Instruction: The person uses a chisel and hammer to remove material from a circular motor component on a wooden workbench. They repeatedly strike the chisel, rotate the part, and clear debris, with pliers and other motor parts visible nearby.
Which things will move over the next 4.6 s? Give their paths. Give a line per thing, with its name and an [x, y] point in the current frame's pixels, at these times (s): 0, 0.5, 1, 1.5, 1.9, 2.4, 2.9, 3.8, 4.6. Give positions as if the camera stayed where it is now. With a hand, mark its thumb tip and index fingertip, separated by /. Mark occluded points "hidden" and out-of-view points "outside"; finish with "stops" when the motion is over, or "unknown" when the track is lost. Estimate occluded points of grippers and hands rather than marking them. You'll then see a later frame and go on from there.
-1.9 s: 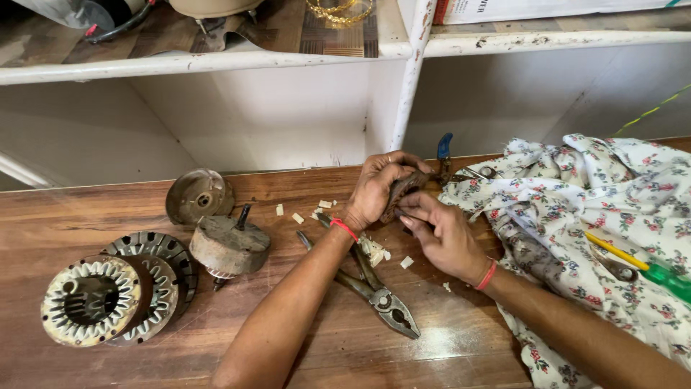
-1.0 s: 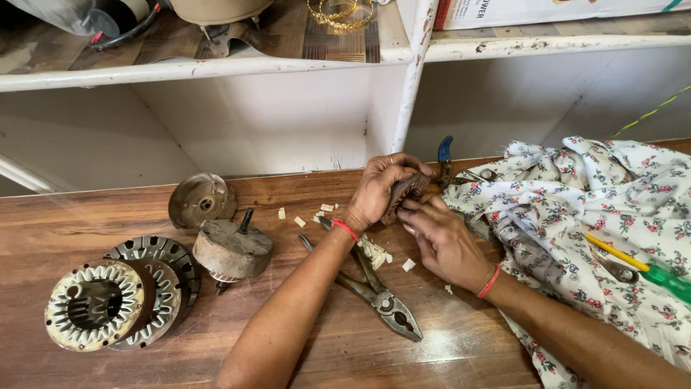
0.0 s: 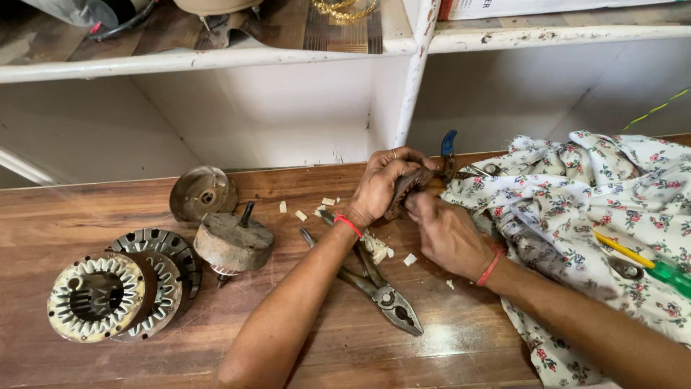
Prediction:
rusty slotted stator ring: [406, 191] [404, 192] [401, 192] [401, 192] [418, 186] [417, 188] [427, 190] [421, 191] [430, 193]
small dark flat scraping strip: [409, 204] [410, 200] [411, 196] [411, 195] [419, 209] [416, 212] [433, 204] [422, 217] [429, 215]
left hand: [409, 169]/[427, 171] [408, 168]/[427, 169] [404, 164]/[424, 164] [408, 161]/[425, 164] [414, 165]/[433, 167] [415, 189]/[427, 168] [431, 174]/[437, 172] [426, 177]/[441, 175] [430, 178]/[434, 175]
right hand: [434, 219]/[420, 209] [434, 216]/[422, 199] [431, 214]/[422, 201] [432, 217]/[422, 201] [431, 221]/[423, 208] [431, 229]/[425, 210] [452, 222]/[439, 214] [424, 233]/[424, 223] [449, 230]/[444, 213]

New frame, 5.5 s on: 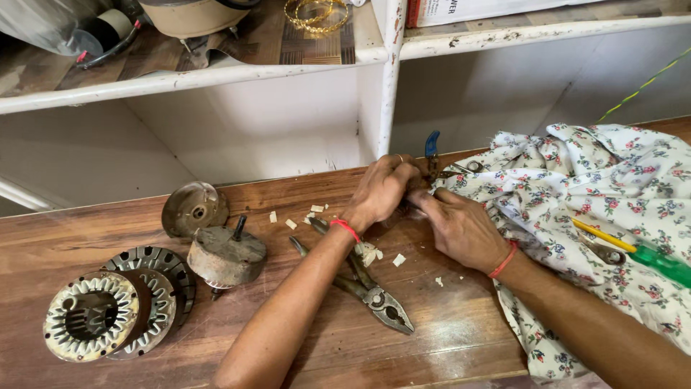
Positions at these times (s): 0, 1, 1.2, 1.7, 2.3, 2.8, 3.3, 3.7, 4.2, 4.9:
rusty slotted stator ring: [413, 190] [406, 194] [407, 191] [377, 194] [384, 204] [397, 206] [397, 212] stops
small dark flat scraping strip: hidden [413, 198] [406, 218] [429, 203] [415, 180] [435, 190] [425, 191] [419, 194] stops
left hand: [408, 166]/[418, 176] [404, 167]/[414, 174] [404, 169]/[417, 172] [371, 167]/[386, 159] [379, 165]/[373, 175] [415, 199]/[401, 175] [406, 256]/[372, 151] [410, 255]/[376, 162] [411, 251]/[376, 169] [409, 248]/[364, 173]
right hand: [438, 218]/[416, 193] [423, 224]/[411, 208] [405, 232]/[396, 218] [447, 235]/[422, 210] [443, 179]/[434, 172] [426, 200]/[419, 187] [431, 192]/[425, 186] [413, 200]/[425, 199] [415, 197]/[431, 201] [413, 194]/[424, 199]

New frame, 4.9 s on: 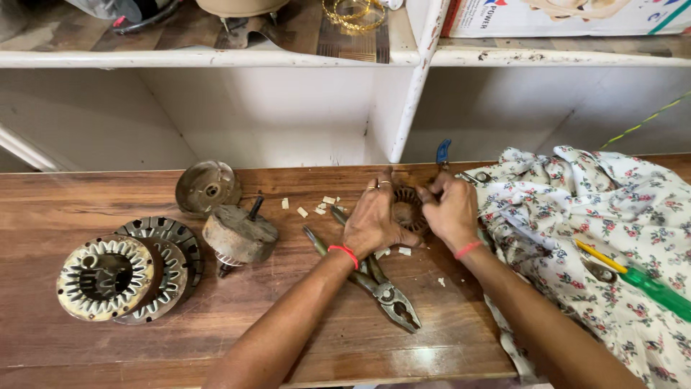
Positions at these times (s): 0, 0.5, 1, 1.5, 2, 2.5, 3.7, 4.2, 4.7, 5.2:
rusty slotted stator ring: [405, 210] [407, 211] [406, 214] [403, 209] [404, 218] [402, 213] [411, 218] [413, 220] [412, 218] [399, 194]
small dark flat scraping strip: [426, 192] [430, 206] [423, 194] [427, 199] [447, 179] [415, 191] [423, 193] [423, 194] [449, 168] [441, 182]
left hand: [416, 244]/[379, 167] [416, 246]/[384, 172] [419, 246]/[405, 193] [412, 239]/[377, 164] [414, 270]/[401, 169] [408, 249]/[371, 158] [411, 249]/[382, 160] [419, 252]/[391, 161] [426, 249]/[386, 155] [412, 219]/[379, 140]
right hand: [422, 193]/[433, 200] [423, 197]/[434, 205] [426, 197]/[437, 200] [423, 199]/[431, 205] [443, 187]/[450, 187] [419, 201]/[427, 204] [431, 199]/[434, 198] [428, 202]/[436, 203] [453, 172]/[460, 176] [439, 180]/[447, 183]

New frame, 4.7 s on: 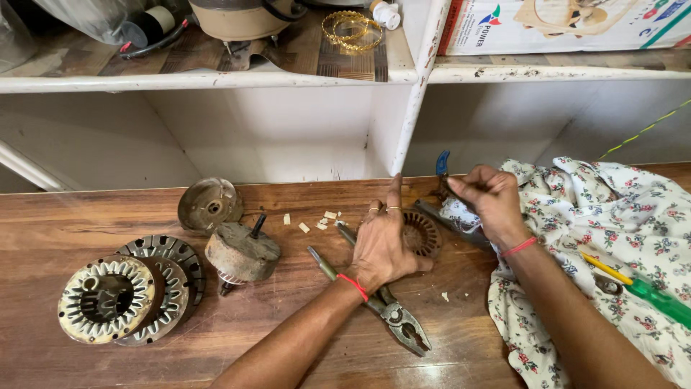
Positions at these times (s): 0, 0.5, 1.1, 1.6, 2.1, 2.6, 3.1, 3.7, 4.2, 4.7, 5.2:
rusty slotted stator ring: [415, 233] [401, 210] [406, 224] [411, 224] [408, 223] [415, 226] [412, 223] [411, 223] [412, 225] stops
small dark flat scraping strip: [450, 184] [443, 197] [435, 203] [425, 207] [427, 205] [432, 208] [430, 207] [455, 193] [420, 202] stops
left hand: [429, 264]/[388, 172] [415, 235]/[381, 158] [414, 278]/[393, 181] [429, 258]/[397, 193] [424, 255]/[406, 199] [425, 256]/[405, 195] [421, 259]/[402, 226] [437, 268]/[398, 227] [428, 263]/[396, 206] stops
right hand: [454, 187]/[462, 192] [441, 195]/[448, 198] [439, 202]/[439, 199] [427, 221]/[423, 210] [452, 239]/[424, 210] [458, 243]/[428, 206] [465, 244]/[430, 210] [453, 200]/[448, 194] [425, 214]/[433, 198] [421, 210]/[436, 217] [419, 211]/[435, 217]

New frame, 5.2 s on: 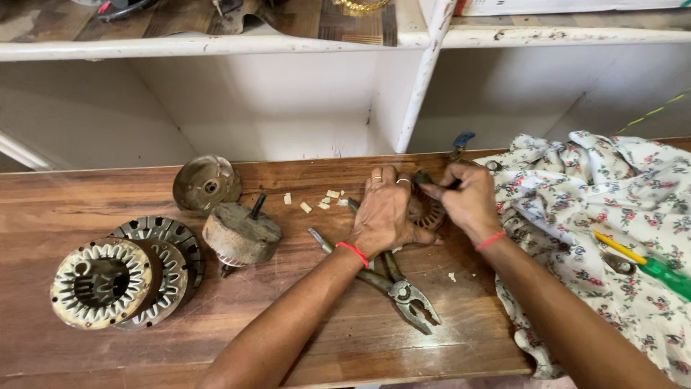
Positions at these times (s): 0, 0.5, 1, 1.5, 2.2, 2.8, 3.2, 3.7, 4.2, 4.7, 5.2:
small dark flat scraping strip: [423, 179] [420, 174] [428, 183] [425, 178] [431, 182] [428, 178] [430, 182] [456, 165] [447, 163] [421, 170] [421, 174]
left hand: [436, 245]/[407, 187] [438, 247]/[406, 185] [434, 247]/[405, 200] [438, 248]/[405, 187] [436, 251]/[408, 187] [438, 250]/[408, 180] [436, 253]/[406, 190] [449, 242]/[390, 184] [423, 242]/[407, 138] [437, 247]/[391, 188] [429, 238]/[393, 187]
right hand: [427, 188]/[444, 195] [427, 183]/[442, 189] [426, 188]/[443, 194] [430, 191]/[447, 198] [429, 192]/[445, 198] [433, 189]/[449, 191] [430, 192]/[449, 198] [456, 181]/[468, 183] [447, 173]/[458, 173] [428, 175]/[433, 174] [429, 183]/[438, 182]

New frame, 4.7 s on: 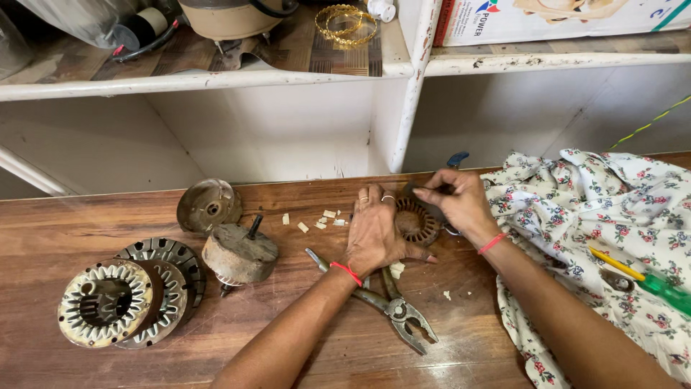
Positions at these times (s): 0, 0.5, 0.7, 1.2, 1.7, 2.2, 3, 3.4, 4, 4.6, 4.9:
rusty slotted stator ring: [413, 221] [412, 219] [413, 220] [414, 219] [416, 220] [412, 220] [408, 207] [402, 203] [413, 226] stops
small dark flat scraping strip: [413, 189] [414, 193] [406, 188] [414, 192] [430, 204] [423, 197] [455, 167] [450, 179] [436, 186] [426, 195] [417, 197]
left hand: [431, 265]/[385, 207] [423, 255]/[388, 207] [423, 257]/[389, 207] [422, 254]/[396, 200] [419, 257]/[390, 205] [418, 255]/[393, 207] [428, 228]/[396, 178] [374, 172]/[410, 180] [398, 182]/[387, 209] [423, 267]/[405, 186] [420, 256]/[402, 191]
right hand: [421, 194]/[426, 193] [423, 202]/[432, 200] [417, 195]/[427, 192] [422, 203]/[434, 200] [430, 212]/[441, 215] [427, 207]/[443, 211] [457, 169]/[461, 174] [452, 179]/[453, 181] [439, 185]/[444, 185] [427, 203]/[431, 199] [421, 206]/[431, 210]

